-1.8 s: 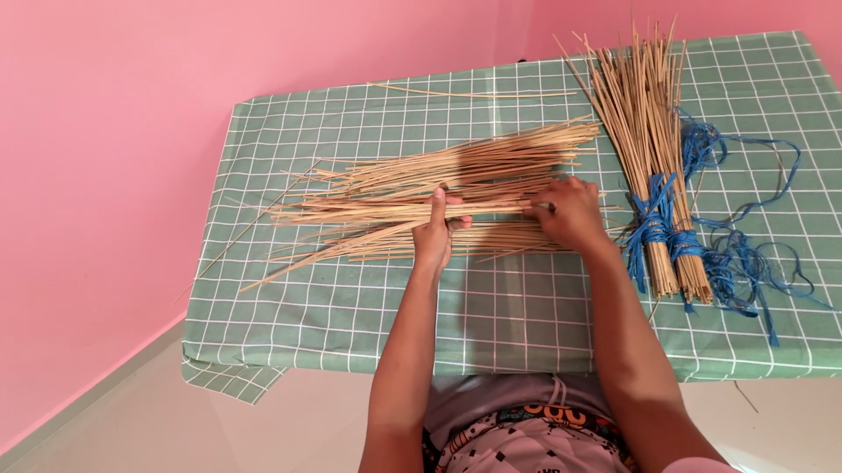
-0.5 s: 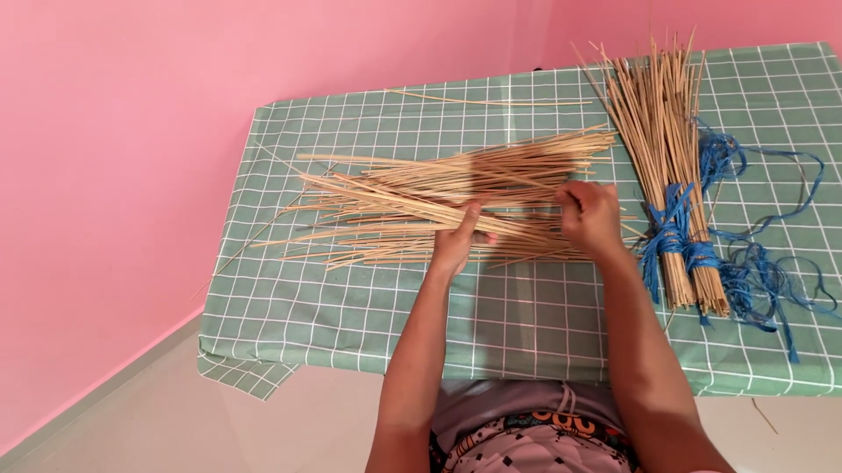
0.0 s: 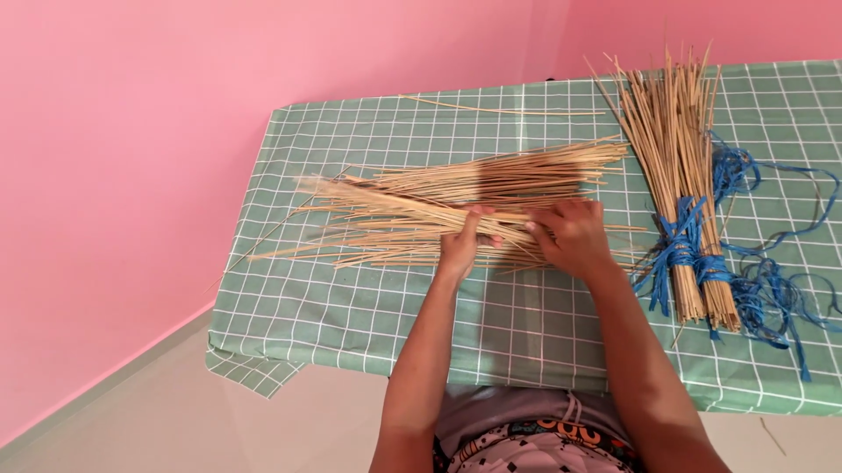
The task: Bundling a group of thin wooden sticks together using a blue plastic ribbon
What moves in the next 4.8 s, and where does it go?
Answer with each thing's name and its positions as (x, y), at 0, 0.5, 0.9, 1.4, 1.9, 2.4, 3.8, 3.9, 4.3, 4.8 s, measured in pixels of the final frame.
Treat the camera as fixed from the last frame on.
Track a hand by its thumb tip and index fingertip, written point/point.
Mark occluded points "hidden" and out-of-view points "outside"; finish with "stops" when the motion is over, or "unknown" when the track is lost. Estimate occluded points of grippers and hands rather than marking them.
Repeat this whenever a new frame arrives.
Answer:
left hand: (474, 206)/(485, 210) (447, 208)/(453, 206) (448, 207)/(453, 206) (448, 206)/(456, 206) (450, 205)/(460, 204) (451, 204)/(462, 205) (452, 202)/(466, 204) (450, 202)/(464, 202) (456, 204)/(468, 209) (459, 201)/(464, 204)
right hand: (526, 224)/(530, 219) (584, 199)/(644, 160) (607, 207)/(665, 160) (593, 210)/(639, 158) (536, 234)/(551, 183) (568, 212)/(611, 172) (537, 217)/(549, 179) (522, 225)/(550, 175) (525, 219)/(535, 192) (542, 212)/(541, 187)

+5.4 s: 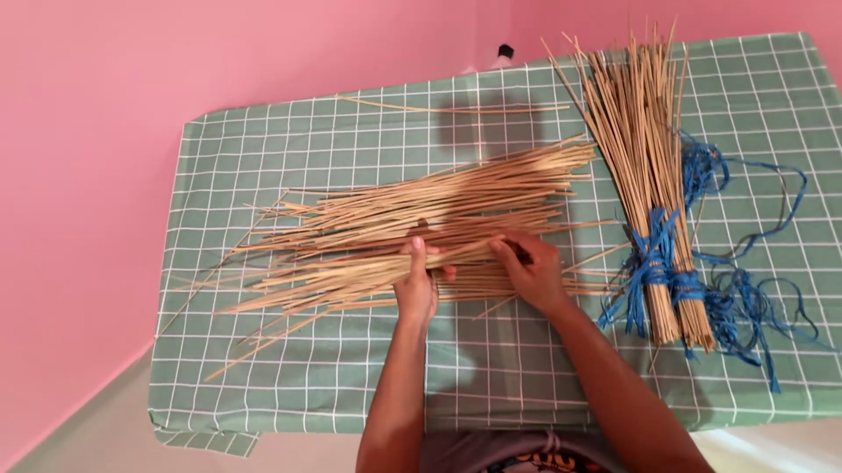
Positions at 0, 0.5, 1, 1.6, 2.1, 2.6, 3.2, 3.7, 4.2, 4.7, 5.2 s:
bunch of thin wooden sticks: (384, 269) (382, 269) (374, 278) (376, 270) (376, 277) (374, 269) (374, 278) (371, 273) (368, 281) (373, 275) (373, 274)
left hand: (415, 241)/(432, 251) (419, 255)/(439, 270) (423, 252)/(450, 273) (435, 249)/(452, 262) (426, 248)/(441, 256) (414, 253)/(435, 260) (416, 255)/(439, 253) (417, 255)/(439, 250) (417, 251)/(433, 236) (418, 251)/(439, 246) (420, 248)/(442, 246)
right hand: (492, 242)/(493, 233) (490, 246)/(478, 237) (487, 245)/(491, 255) (498, 251)/(510, 280) (510, 251)/(518, 276) (522, 254)/(507, 225) (542, 236)/(527, 234) (558, 215)/(554, 214) (550, 218)/(548, 218) (550, 216)/(549, 223) (564, 222)/(560, 224)

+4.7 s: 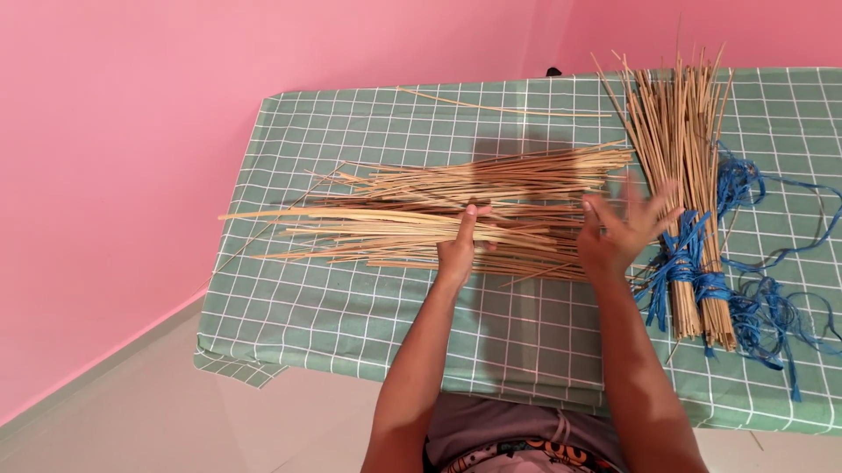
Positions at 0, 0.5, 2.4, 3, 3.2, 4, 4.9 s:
left hand: (464, 209)/(482, 209) (465, 207)/(484, 211) (459, 204)/(464, 186) (456, 212)/(464, 195) (468, 217)/(481, 226) (444, 202)/(465, 212) (457, 206)/(475, 217)
right hand: (586, 194)/(584, 199) (598, 207)/(594, 208) (785, 189)/(787, 191) (549, 234)/(540, 225) (547, 233)/(540, 222) (579, 234)/(612, 198) (562, 233)/(561, 204)

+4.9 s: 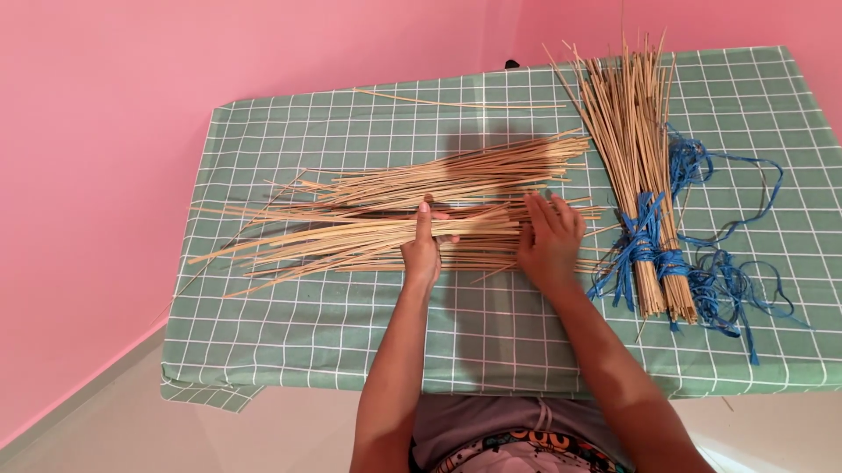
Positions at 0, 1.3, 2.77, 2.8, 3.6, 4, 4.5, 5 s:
bunch of thin wooden sticks: (385, 234) (398, 222) (375, 231) (375, 231) (391, 229) (383, 236) (383, 234) (389, 232)
few thin wooden sticks: hidden (476, 181) (514, 180) (514, 179) hidden hidden hidden hidden
left hand: (422, 207)/(442, 217) (451, 220)/(468, 228) (406, 203)/(414, 184) (404, 202)/(412, 184) (428, 213)/(446, 214) (420, 205)/(435, 203) (415, 205)/(429, 205) (428, 207)/(436, 206)
right hand: (529, 226)/(525, 197) (571, 213)/(562, 206) (576, 206)/(578, 204) (579, 205)/(581, 203) (523, 223)/(516, 223) (573, 226)/(625, 179) (572, 230)/(620, 186) (565, 223)/(604, 185)

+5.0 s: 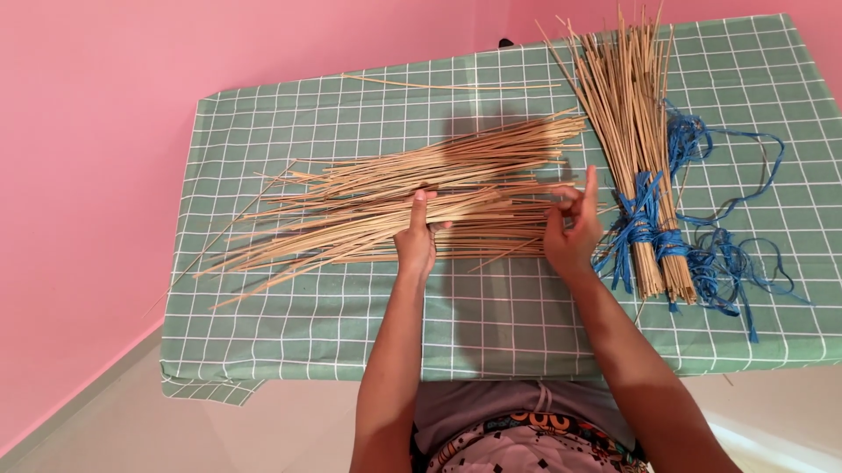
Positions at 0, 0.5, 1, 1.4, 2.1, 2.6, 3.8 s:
right hand: (561, 208)/(600, 168) (535, 221)/(536, 182) (568, 214)/(626, 171) (567, 211)/(618, 170) (565, 216)/(616, 170) (560, 211)/(614, 172) (519, 221)/(518, 195)

